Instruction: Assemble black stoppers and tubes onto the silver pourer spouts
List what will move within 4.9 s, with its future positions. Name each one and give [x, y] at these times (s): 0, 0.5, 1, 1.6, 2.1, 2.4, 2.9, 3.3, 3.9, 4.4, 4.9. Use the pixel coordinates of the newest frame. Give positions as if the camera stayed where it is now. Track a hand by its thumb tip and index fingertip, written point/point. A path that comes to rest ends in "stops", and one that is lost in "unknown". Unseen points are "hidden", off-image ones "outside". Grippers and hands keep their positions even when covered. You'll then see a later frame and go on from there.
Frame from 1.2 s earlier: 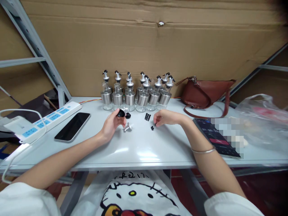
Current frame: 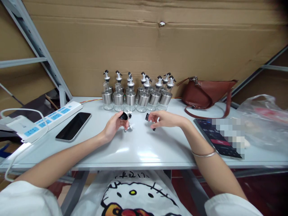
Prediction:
silver pourer spout: [128, 116] [134, 125] [133, 127] [129, 125] [129, 118] [130, 117] [140, 114] [137, 121] [132, 126] [128, 127] [125, 128]
black ribbed stopper: [124, 116] [129, 127] [128, 127] [126, 124] [125, 118] [126, 116] [120, 115] stops
silver pourer spout: [129, 128] [129, 128] [129, 128] [129, 128] [129, 128] [129, 128] [129, 128] [129, 128] [126, 129] [123, 131] [120, 132]
left hand: [123, 111]/[128, 120] [132, 120]/[131, 131] [129, 129]/[129, 127] [129, 123]/[122, 124] [126, 112]/[121, 123] [127, 113]/[123, 122] [118, 114]/[120, 115] [120, 115]/[123, 114] [130, 131]/[132, 126] [125, 132]/[131, 128] [129, 134]/[127, 130]
right hand: [151, 128]/[150, 123] [134, 128]/[135, 128] [132, 128]/[134, 136] [128, 126]/[131, 132] [134, 120]/[130, 120] [133, 118]/[132, 120] [142, 114]/[141, 114] [139, 125]/[140, 124] [135, 131]/[133, 128] [134, 101]/[135, 93] [128, 86]/[131, 75]

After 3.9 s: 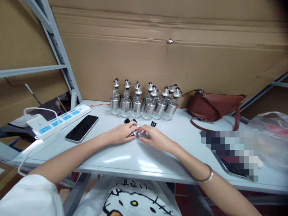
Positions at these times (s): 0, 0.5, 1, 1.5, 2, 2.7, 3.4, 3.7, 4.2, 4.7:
silver pourer spout: [137, 133] [133, 133] [131, 133] [129, 133] stops
silver pourer spout: [132, 134] [128, 137] [125, 137] [122, 137] [119, 138] stops
glass bottle with steel sleeve: [137, 106] [137, 106] [136, 106] [148, 111] [147, 141] [146, 142] [147, 143] [147, 143] [150, 140] [150, 138]
silver pourer spout: [138, 91] [138, 91] [138, 91] [158, 94] [155, 122] [155, 123] [154, 121] [155, 118] [171, 108] [189, 101]
black ribbed stopper: hidden hidden hidden hidden hidden hidden hidden [153, 125] [166, 112] [183, 103]
black plastic lever: hidden hidden hidden [163, 87] [159, 116] [159, 116] [158, 112] [158, 109] [174, 104] [195, 98]
left hand: [135, 137]/[138, 132] [130, 138]/[137, 134] [134, 141]/[132, 136] [138, 128]/[130, 117] [154, 154]/[148, 121] [150, 155]/[153, 139] [150, 157]/[154, 137] [150, 157]/[151, 141] [154, 162]/[148, 128] [157, 122]/[156, 120]
right hand: [140, 138]/[138, 135] [141, 108]/[143, 101] [136, 94]/[140, 84] [155, 96]/[161, 83] [156, 128]/[159, 112] [154, 129]/[149, 122] [157, 123]/[151, 122] [160, 120]/[151, 120] [177, 106]/[162, 110] [192, 97]/[189, 103]

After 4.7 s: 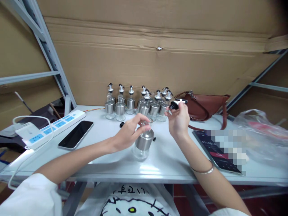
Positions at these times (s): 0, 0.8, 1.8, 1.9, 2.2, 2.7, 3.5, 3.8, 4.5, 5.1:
glass bottle with steel sleeve: [144, 141] [132, 110] stops
silver pourer spout: [178, 103] [167, 104] [139, 146] [135, 143] [136, 149] [133, 149] [136, 147] [135, 145] [137, 140] [135, 139]
black ribbed stopper: [174, 106] [163, 108] hidden hidden hidden hidden hidden hidden hidden hidden
black plastic lever: [183, 100] [171, 101] [141, 137] [139, 137] [138, 142] [137, 142] [155, 126] [153, 128] hidden hidden
small black spout cap: hidden hidden hidden hidden hidden hidden [141, 140] [141, 138] [139, 134] [141, 133]
left hand: [149, 125]/[149, 123] [134, 99]/[134, 97] [140, 143]/[144, 148] [144, 151]/[140, 151] [147, 159]/[137, 154] [142, 154]/[134, 155] [141, 152]/[135, 144] [141, 150]/[134, 141] [139, 140]/[140, 146] [137, 138]/[138, 143]
right hand: [181, 100]/[179, 105] [168, 104]/[167, 107] [137, 142]/[136, 141] [134, 141]/[134, 139] [132, 148]/[140, 143] [132, 149]/[142, 142] [155, 123]/[154, 125] [158, 129]/[152, 129] [139, 135]/[144, 141] [141, 130]/[146, 138]

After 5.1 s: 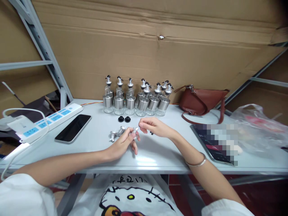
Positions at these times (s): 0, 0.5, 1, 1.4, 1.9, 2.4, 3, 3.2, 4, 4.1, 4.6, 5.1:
silver pourer spout: [134, 132] [134, 131] [134, 132] [135, 132] [139, 137] [133, 128] [133, 128] [135, 131] [134, 127] [133, 126] [133, 123] [136, 128]
black ribbed stopper: hidden hidden hidden hidden [136, 137] [129, 128] [128, 128] [130, 130] [130, 127] [129, 125] [129, 123] [115, 117]
small black spout cap: [140, 126] [153, 122] [153, 129] stops
left hand: [136, 132]/[137, 136] [135, 130]/[137, 135] [136, 131]/[137, 136] [136, 131]/[137, 136] [141, 140]/[134, 134] [129, 126]/[131, 125] [129, 131]/[129, 128] [131, 135]/[129, 131] [128, 124]/[125, 130] [129, 122]/[124, 130] [130, 122]/[124, 128] [115, 118]/[113, 118]
right hand: [140, 124]/[145, 132] [156, 123]/[153, 123] [156, 131]/[154, 130] [155, 128]/[152, 127] [140, 137]/[140, 136] [133, 130]/[136, 134] [134, 125]/[141, 137] [136, 126]/[144, 137] [132, 131]/[136, 134] [132, 128]/[136, 130] [133, 124]/[138, 134] [136, 130]/[135, 131]

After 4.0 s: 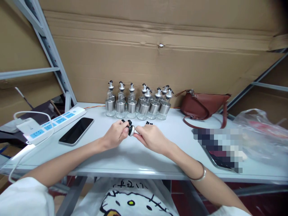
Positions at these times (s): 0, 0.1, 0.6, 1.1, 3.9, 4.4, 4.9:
silver pourer spout: [135, 131] [134, 129] [133, 127] [137, 132] [124, 138] stops
black ribbed stopper: [130, 130] [130, 129] [130, 126] [117, 121] hidden [118, 120] [118, 120]
glass bottle with steel sleeve: [144, 108] [144, 108] [144, 108] [144, 108] [144, 109] [145, 136] [143, 153]
silver pourer spout: [148, 94] [148, 94] [148, 94] [148, 94] [148, 94] [150, 103] [151, 132]
black plastic lever: hidden hidden hidden hidden [149, 89] [151, 94] [158, 126]
left hand: [129, 127]/[126, 133] [130, 125]/[125, 133] [131, 125]/[125, 131] [117, 122]/[115, 122] [149, 99]/[149, 94] [157, 113]/[149, 107] [158, 145]/[147, 134]
right hand: [132, 134]/[137, 137] [133, 132]/[137, 134] [133, 127]/[138, 137] [137, 134]/[136, 134] unknown

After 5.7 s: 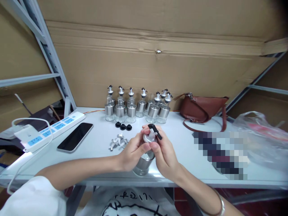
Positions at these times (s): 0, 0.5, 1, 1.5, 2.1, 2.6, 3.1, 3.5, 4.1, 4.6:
glass bottle with steel sleeve: [144, 160] [144, 135] [143, 113] stops
silver pourer spout: [151, 136] [211, 127] [175, 131] [158, 138] [142, 153] [143, 163] [144, 169] [146, 177] [143, 152] [145, 152]
black plastic lever: [156, 132] [233, 129] [184, 129] [163, 133] [147, 149] [148, 159] [148, 163] [152, 165] [153, 119] [159, 132]
left hand: [151, 143]/[156, 134] [149, 112]/[149, 114] [148, 101]/[147, 101] [150, 125]/[150, 108] [150, 165]/[147, 158] [150, 177]/[143, 175] [148, 182]/[140, 176] [148, 188]/[139, 179] [150, 160]/[147, 154] [145, 161]/[151, 150]
right hand: [153, 142]/[143, 132] [219, 132]/[208, 120] [178, 134]/[178, 126] [159, 139]/[158, 137] [146, 156]/[143, 139] [148, 164]/[140, 149] [147, 163]/[140, 160] [153, 157]/[148, 165] [154, 123]/[153, 122] [162, 131]/[162, 131]

